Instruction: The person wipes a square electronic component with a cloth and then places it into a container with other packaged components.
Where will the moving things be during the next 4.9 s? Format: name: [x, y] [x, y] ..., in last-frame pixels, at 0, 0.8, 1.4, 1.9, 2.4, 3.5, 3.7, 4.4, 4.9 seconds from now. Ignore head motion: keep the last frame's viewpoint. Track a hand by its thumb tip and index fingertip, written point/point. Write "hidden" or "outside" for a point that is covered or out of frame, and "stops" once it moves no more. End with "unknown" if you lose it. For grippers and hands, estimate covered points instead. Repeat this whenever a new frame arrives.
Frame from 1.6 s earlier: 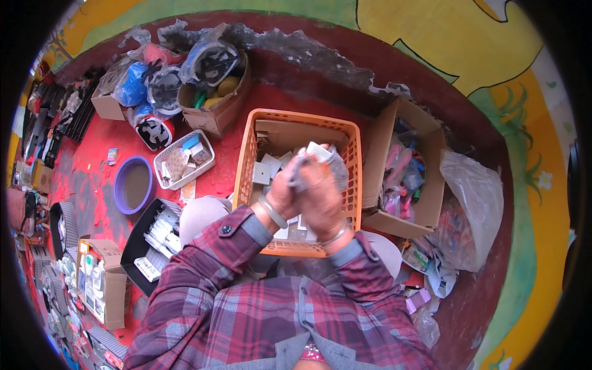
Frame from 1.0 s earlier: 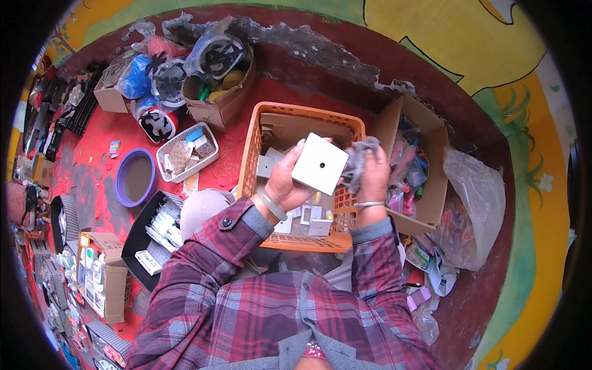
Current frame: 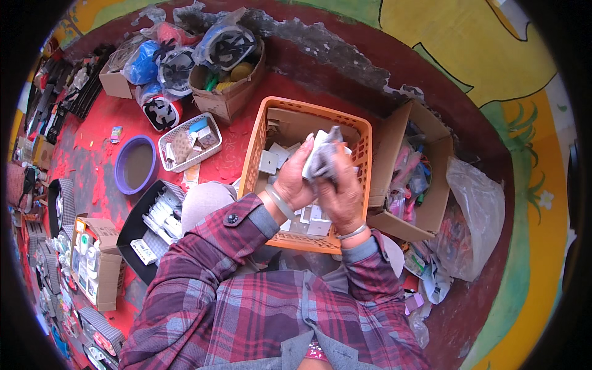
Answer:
white square plate with center hole: [319, 155] [330, 171] [321, 149] [321, 149] [331, 171] [328, 155] [328, 166] [324, 163] [321, 154]
gray cloth: [323, 159] [349, 162] [341, 166] [320, 173] [350, 166] [315, 173] [349, 162] [338, 166] [335, 162]
left hand: [308, 138]/[338, 139] [323, 153]/[343, 153] [303, 127]/[326, 122] [300, 131]/[327, 126] [323, 151]/[345, 148] [311, 140]/[334, 138] [317, 145]/[341, 142] [319, 143]/[341, 142] [303, 131]/[327, 129]
right hand: [321, 174]/[332, 150] [347, 162]/[355, 151] [336, 171]/[342, 157] [322, 183]/[322, 167] [349, 169]/[355, 153] [323, 181]/[324, 167] [349, 165]/[354, 154] [339, 170]/[342, 158] [337, 169]/[339, 158]

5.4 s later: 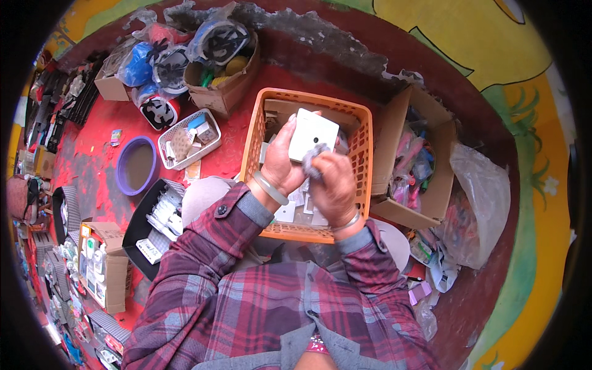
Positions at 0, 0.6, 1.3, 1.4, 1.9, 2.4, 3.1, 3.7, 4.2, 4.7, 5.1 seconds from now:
white square plate with center hole: [314, 138] [322, 144] [260, 115] [219, 130] [135, 254] [185, 253] [188, 249] hidden hidden hidden hidden
gray cloth: [315, 161] [351, 146] [349, 172] [353, 181] [359, 198] [362, 205] [354, 212] [348, 218] [357, 196] [379, 172] [382, 181]
left hand: [292, 116]/[321, 114] [303, 122]/[331, 119] [222, 99]/[258, 84] [185, 124]/[216, 99] [130, 257]/[132, 248] [188, 255]/[183, 255] [191, 253]/[188, 249] [188, 248]/[188, 246] [166, 234]/[162, 229] [298, 134]/[300, 127] [285, 208]/[288, 200]
right hand: [320, 173]/[315, 161] [355, 150]/[370, 124] [352, 167]/[352, 145] [358, 177]/[358, 159] [359, 191]/[357, 179] [361, 200]/[358, 188] [354, 206]/[349, 196] [348, 212]/[342, 203] [364, 188]/[359, 174] [391, 158]/[383, 149] [395, 170]/[385, 157]

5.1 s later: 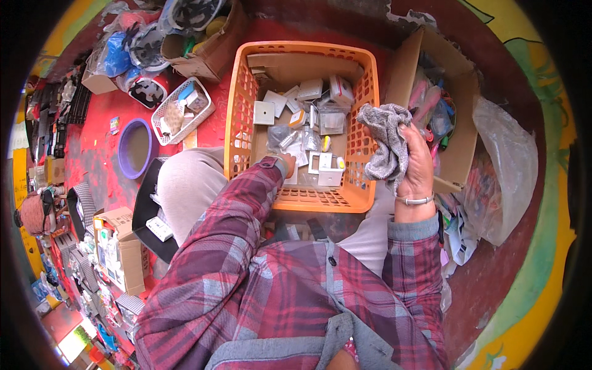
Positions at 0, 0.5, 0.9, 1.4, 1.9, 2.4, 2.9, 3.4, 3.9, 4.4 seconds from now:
gray cloth: [385, 142] [378, 141] [384, 133] [376, 117] [293, 79] [322, 92] [302, 111] [282, 109] [279, 109] [274, 113]
white square plate with center hole: [290, 174] [289, 174] [308, 141] [229, 107] [251, 96] [280, 122] [285, 128] [280, 117] [274, 106] [268, 96]
left hand: [288, 169]/[292, 160] [283, 173]/[286, 165] [302, 141]/[304, 134] [218, 109]/[269, 59] [217, 73]/[278, 48] [259, 79]/[313, 69] [277, 100]/[319, 90] [260, 92]/[300, 82] [252, 90]/[297, 77] [235, 84]/[284, 70]
right hand: [402, 127]/[388, 110] [393, 126]/[379, 110] [398, 116]/[387, 103] [394, 106]/[384, 88] [290, 123]/[287, 73] [330, 78]/[332, 55] [314, 86]/[310, 65] [285, 106]/[289, 74] [267, 126]/[271, 86] [263, 137]/[267, 98]

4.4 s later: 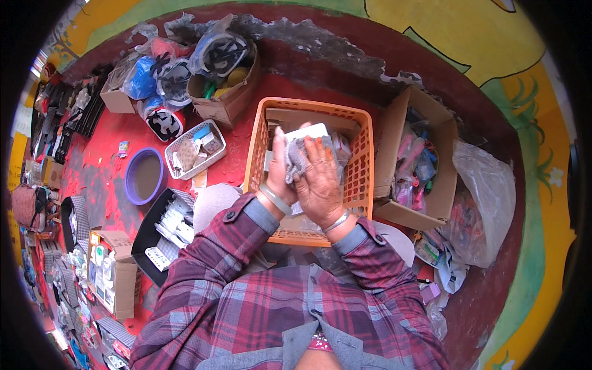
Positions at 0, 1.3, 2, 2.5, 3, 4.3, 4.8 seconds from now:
gray cloth: [305, 157] [342, 149] [357, 148] [324, 153] [359, 149] [351, 151] [330, 157]
white square plate with center hole: [308, 143] [311, 152] [305, 150] [310, 169] [321, 158] [336, 164] [321, 167]
left hand: [276, 131]/[312, 126] [304, 140]/[316, 135] [289, 138]/[303, 137] [305, 151]/[321, 149] [303, 148]/[317, 148] [323, 176]/[327, 161] [319, 172]/[320, 162]
right hand: [296, 174]/[301, 146] [356, 145]/[343, 122] [397, 132]/[372, 120] [315, 154]/[329, 137] [382, 132]/[364, 125] [364, 137]/[354, 137] [341, 142]/[333, 138]

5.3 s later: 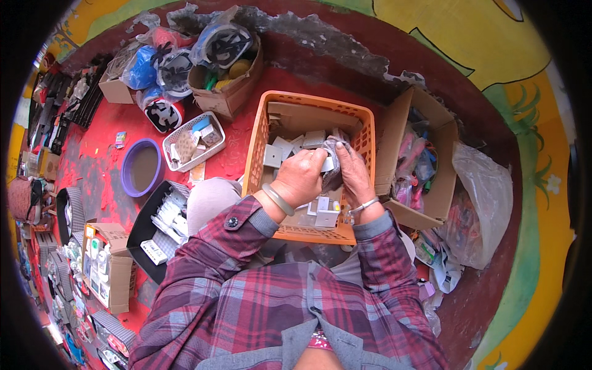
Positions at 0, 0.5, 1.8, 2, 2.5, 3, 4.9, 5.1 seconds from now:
gray cloth: [333, 161] [346, 170] [365, 149] [335, 165] [347, 156] [334, 150] [334, 148] [302, 161]
white square plate with center hole: [327, 163] [342, 154] [324, 144] [324, 157] [330, 147] [309, 156] [311, 166] [320, 152]
left hand: [315, 171]/[321, 158] [329, 167]/[329, 143] [303, 154]/[316, 137] [314, 166]/[329, 156] [316, 145]/[324, 132] [304, 140]/[321, 138] [301, 141]/[326, 138] [298, 138]/[322, 134]
right hand: [341, 143]/[329, 144] [355, 143]/[343, 140] [395, 132]/[374, 121] [336, 148]/[328, 144] [357, 141]/[354, 136] [316, 164]/[319, 138] [336, 156]/[340, 141] [308, 170]/[311, 158]

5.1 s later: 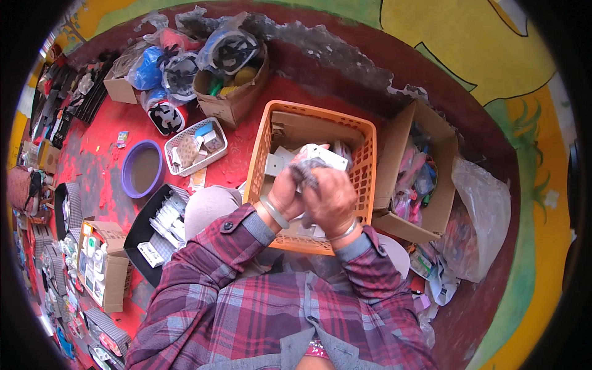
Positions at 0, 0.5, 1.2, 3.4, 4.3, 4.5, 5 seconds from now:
gray cloth: [306, 174] [371, 165] [359, 169] [383, 176] [365, 164] [380, 164] [344, 195]
white square plate with center hole: [324, 165] [315, 161] [325, 175] [302, 148] stops
left hand: [303, 150]/[327, 147] [294, 138]/[322, 135] [309, 153]/[334, 147] [276, 127]/[306, 123] [272, 124]/[304, 120] [270, 125]/[302, 120] [275, 127]/[306, 122]
right hand: [311, 182]/[315, 172] [393, 144]/[385, 141] [377, 145]/[364, 141] [376, 153]/[368, 145] [383, 153]/[371, 139] [409, 168]/[403, 145] [364, 174]/[355, 172]

